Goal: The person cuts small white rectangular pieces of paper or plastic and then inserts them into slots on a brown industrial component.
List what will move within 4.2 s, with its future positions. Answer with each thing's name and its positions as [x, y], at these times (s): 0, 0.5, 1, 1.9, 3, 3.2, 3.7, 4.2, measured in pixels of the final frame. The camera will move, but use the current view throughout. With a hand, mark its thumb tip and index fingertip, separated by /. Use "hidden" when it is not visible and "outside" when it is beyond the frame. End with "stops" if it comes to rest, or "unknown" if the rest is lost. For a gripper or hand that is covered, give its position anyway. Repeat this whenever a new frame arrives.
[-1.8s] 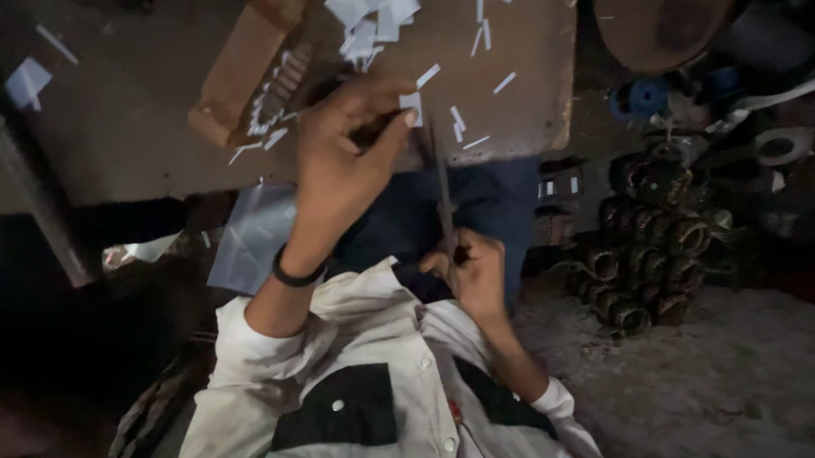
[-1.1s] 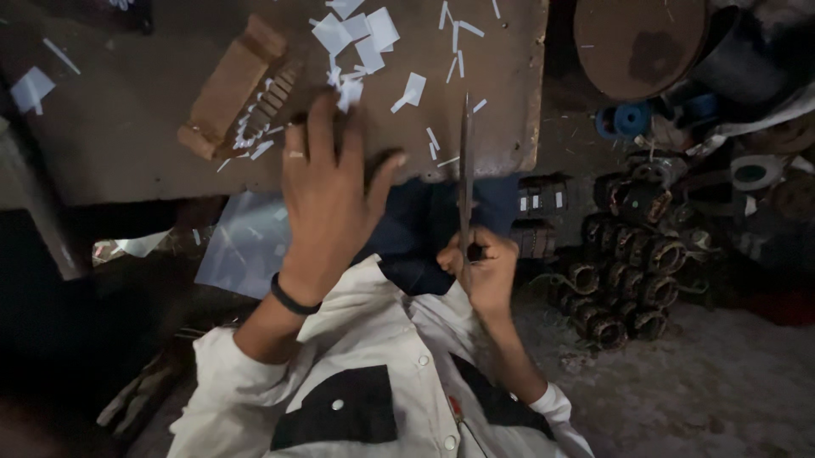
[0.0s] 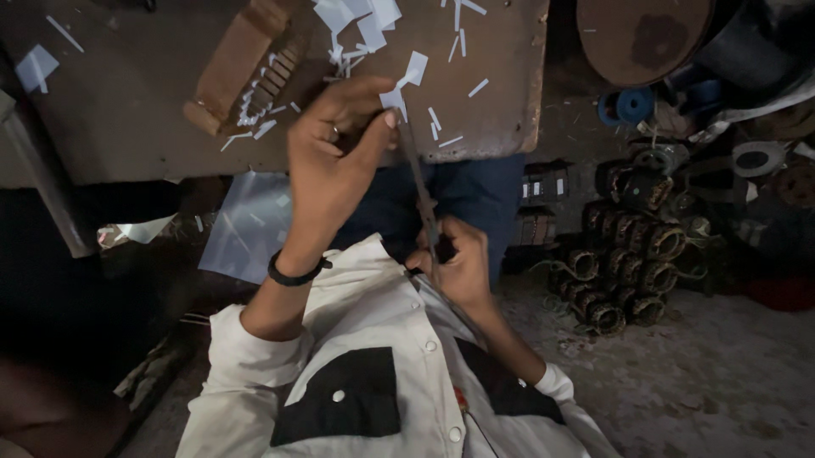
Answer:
large metal scissors: [427, 204] [428, 206] [429, 203] [476, 180] [421, 202] [419, 200] [422, 204] [461, 182]
small white paper piece: [392, 99] [398, 113] [401, 107] [392, 73] stops
small white paper piece: hidden hidden hidden [357, 64] [386, 110] [385, 106] [388, 113] [379, 66]
left hand: [391, 115]/[387, 81] [398, 126]/[396, 97] [401, 125]/[400, 97] [385, 121]/[357, 83] [386, 124]/[382, 92] [385, 123]/[383, 93] [387, 124]/[383, 96] [377, 74]/[374, 48]
right hand: [411, 253]/[430, 245] [411, 249]/[432, 250] [417, 246]/[421, 248] [457, 226]/[454, 230] [404, 251]/[423, 243] [401, 251]/[424, 244] [407, 243]/[424, 246] [441, 217]/[443, 228]

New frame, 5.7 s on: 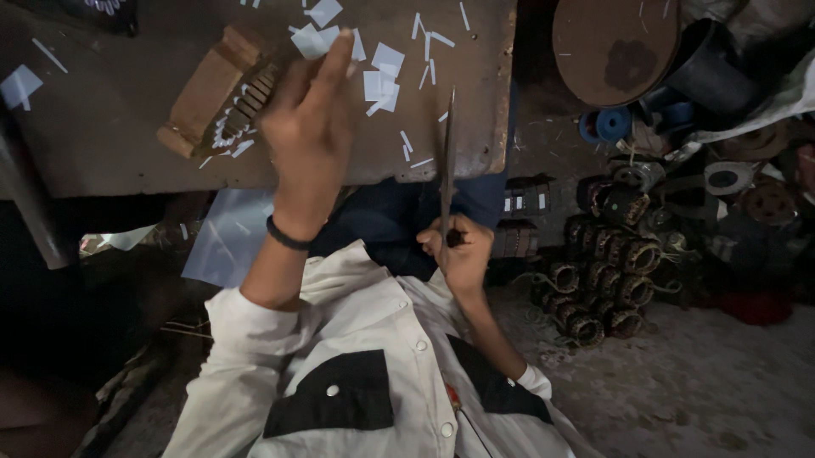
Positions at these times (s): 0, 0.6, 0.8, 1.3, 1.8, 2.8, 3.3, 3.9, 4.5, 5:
large metal scissors: [447, 191] [422, 197] [416, 199] [411, 199] [411, 200] [412, 201] [490, 133] [495, 124] [499, 115] [417, 220]
small white paper piece: hidden [374, 90] [380, 98] [375, 94] [379, 101] [380, 109] [365, 94] [370, 108] [370, 108] hidden
small white paper piece: hidden hidden hidden hidden hidden [356, 47] [356, 47] [341, 95] [345, 187] [367, 115]
left hand: [346, 76]/[348, 32] [364, 104]/[367, 88] [373, 102]/[369, 96] [374, 109]/[366, 81] [379, 120]/[372, 88] [383, 124]/[377, 96] [360, 101]/[353, 79] [373, 145]/[341, 104] [338, 209]/[347, 199] [370, 128]/[361, 98]
right hand: [431, 227]/[428, 234] [414, 238]/[416, 238] [409, 243]/[413, 243] [399, 246]/[413, 243] [398, 248]/[413, 242] [402, 240]/[415, 249] [446, 151]/[485, 170] [367, 29]/[435, 28] [452, 175]/[457, 180] [397, 270]/[416, 263]

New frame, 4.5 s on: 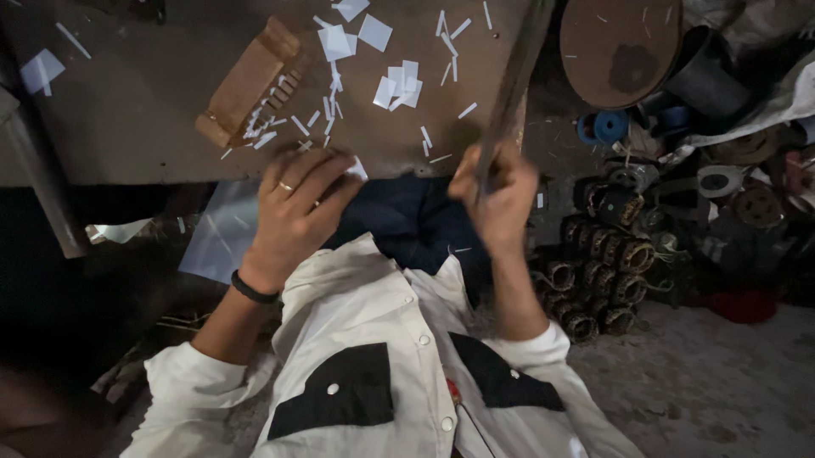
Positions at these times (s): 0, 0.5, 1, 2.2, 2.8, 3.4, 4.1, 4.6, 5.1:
large metal scissors: [507, 102] [422, 208] [418, 198] [418, 196] [443, 189] [438, 186] stops
small white paper piece: [357, 169] [381, 97] [390, 108] [390, 108] [385, 93] hidden hidden hidden hidden
left hand: [348, 192]/[358, 182] [383, 111]/[375, 82] [392, 123]/[390, 93] [393, 120]/[391, 93] [368, 98]/[350, 54] [384, 103]/[350, 55] [356, 115]/[363, 92] [363, 118]/[360, 93] [364, 124]/[359, 98]
right hand: [460, 160]/[465, 165] [402, 256]/[421, 250] [400, 245]/[422, 237] [410, 236]/[416, 246] [431, 231]/[432, 238] [425, 226]/[429, 234] stops

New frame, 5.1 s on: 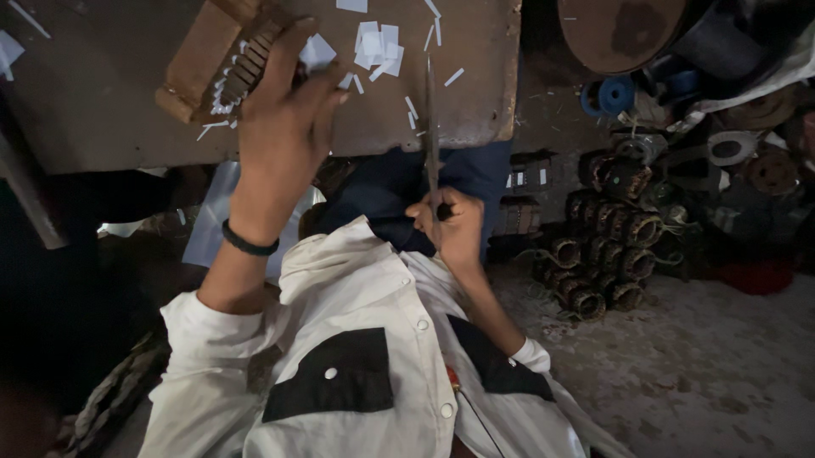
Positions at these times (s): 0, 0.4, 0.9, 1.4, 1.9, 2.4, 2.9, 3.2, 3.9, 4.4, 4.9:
large metal scissors: [433, 160] [435, 164] [429, 167] [415, 176] [408, 178] [407, 177] [407, 178] [407, 177] [444, 178] [486, 162] [452, 168]
small white paper piece: hidden [335, 115] [338, 121] [357, 78] [374, 73] [370, 75] [372, 75] [369, 75] [365, 47] [362, 23] [362, 23]
left hand: [346, 97]/[339, 68] [349, 140]/[341, 128] [343, 132]/[344, 114] [361, 83]/[359, 55] [376, 93]/[372, 59] [376, 96]/[370, 62] [378, 97]/[372, 63] [376, 96]/[371, 64] [383, 25]/[357, 0] [477, 101]/[460, 54] [390, 126]/[384, 116]
right hand: [422, 202]/[419, 209] [419, 205]/[418, 211] [416, 210]/[415, 216] [408, 220]/[412, 219] [397, 222]/[412, 218] [393, 220]/[417, 223] [392, 219]/[409, 225] [397, 218]/[406, 225] [433, 210]/[431, 218] [447, 209]/[447, 216] [430, 212]/[429, 216]

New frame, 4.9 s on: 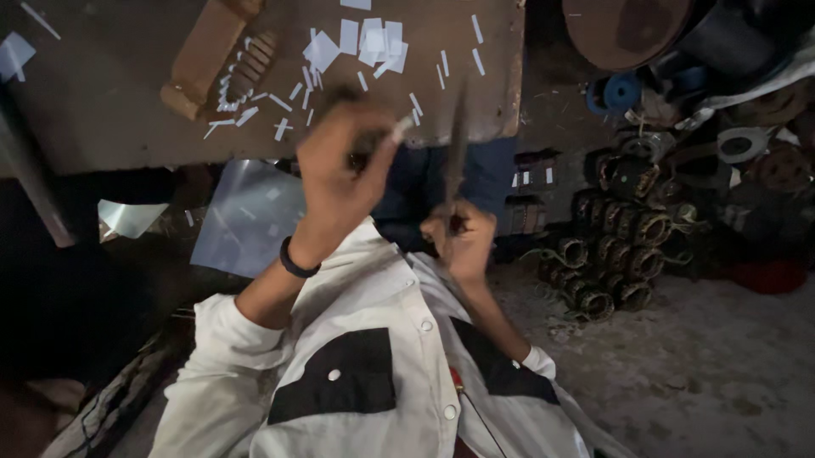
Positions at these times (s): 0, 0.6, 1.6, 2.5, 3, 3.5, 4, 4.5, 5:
large metal scissors: [453, 172] [417, 185] [415, 182] [415, 183] [478, 115] [544, 70] stops
small white paper piece: [402, 126] [384, 77] [384, 86] [385, 86] [397, 97] [445, 149] [450, 161] [439, 185] [439, 197]
left hand: [390, 132]/[384, 122] [386, 94]/[380, 63] [388, 102]/[385, 69] [388, 102]/[385, 71] [390, 96]/[383, 75] [435, 158]/[429, 153] [431, 154]/[429, 145] [416, 200]/[404, 158] [429, 204]/[436, 192]
right hand: [431, 215]/[431, 220] [403, 228]/[416, 228] [398, 221]/[417, 228] [411, 218]/[422, 233] [445, 187]/[460, 167] [452, 148]/[468, 132] [465, 158]/[476, 155] [465, 172]/[464, 172] [460, 182]/[455, 187]

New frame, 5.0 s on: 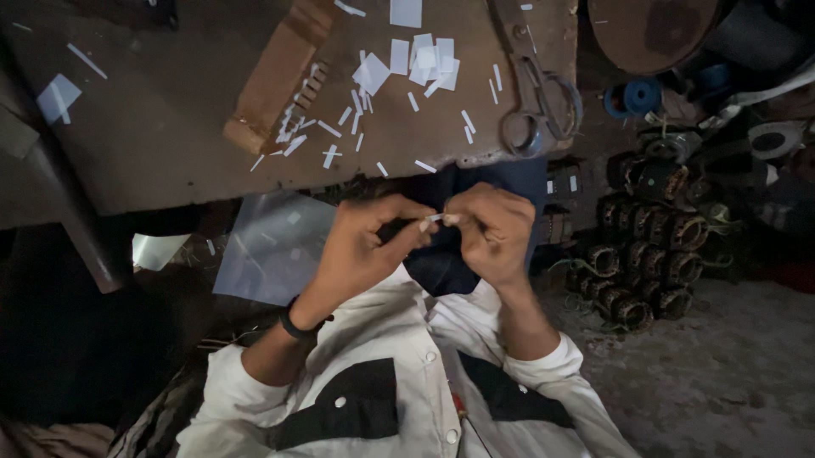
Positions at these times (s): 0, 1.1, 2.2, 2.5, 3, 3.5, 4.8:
brown slotted stator core: [280, 83] [280, 83] [272, 116] [289, 137] [287, 142] [285, 142] [297, 134]
small white paper piece: [436, 219] [429, 225] [408, 180] [348, 168] [332, 159] [332, 152] hidden
left hand: [426, 226]/[432, 214] [421, 226]/[422, 229] [275, 86]/[266, 72] [290, 120]/[273, 97] [288, 150]/[273, 129] [287, 144]/[273, 129] [289, 139]/[230, 78]
right hand: [456, 202]/[450, 208] [450, 219]/[433, 209] [416, 182]/[427, 173] [357, 174]/[366, 164] [341, 164]/[346, 151] [332, 162]/[339, 147] [355, 135]/[377, 109]

